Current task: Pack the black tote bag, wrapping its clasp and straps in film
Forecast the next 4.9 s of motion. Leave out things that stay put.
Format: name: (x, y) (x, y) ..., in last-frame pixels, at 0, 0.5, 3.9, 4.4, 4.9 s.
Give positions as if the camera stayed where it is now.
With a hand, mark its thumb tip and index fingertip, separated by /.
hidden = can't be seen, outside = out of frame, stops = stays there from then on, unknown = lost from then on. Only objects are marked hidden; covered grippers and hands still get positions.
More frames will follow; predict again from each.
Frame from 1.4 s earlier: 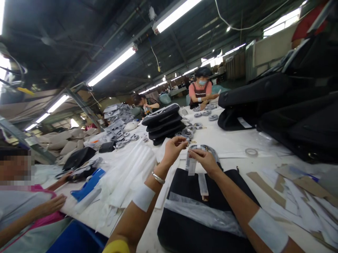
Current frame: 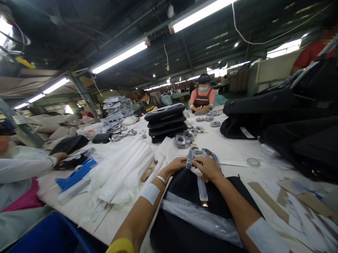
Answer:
film-wrapped bag straps: (200, 153) (199, 153) (208, 154) (208, 154) (201, 153)
left hand: (193, 166)/(194, 162) (180, 158)/(181, 154) unknown
right hand: (193, 161)/(192, 164) (197, 170)/(192, 163) unknown

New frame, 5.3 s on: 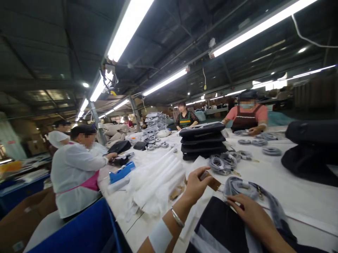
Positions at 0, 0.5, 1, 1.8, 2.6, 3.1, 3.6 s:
left hand: (212, 178)/(211, 168) (201, 184)/(202, 177) (208, 202)/(211, 203) outside (174, 185)/(172, 180) (190, 176)/(189, 169) (194, 166)/(191, 163)
right hand: (229, 200)/(225, 200) (231, 196)/(228, 193) (231, 200)/(229, 198) (233, 199)/(230, 197) (231, 199)/(228, 197) stops

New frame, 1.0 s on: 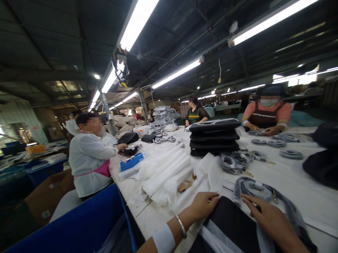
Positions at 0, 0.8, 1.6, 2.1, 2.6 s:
film-wrapped bag straps: (258, 188) (259, 188) (261, 189) (258, 186) (264, 190)
left hand: (219, 199)/(221, 200) outside (183, 178)/(181, 174) (200, 172)/(199, 165) (204, 162)/(200, 159)

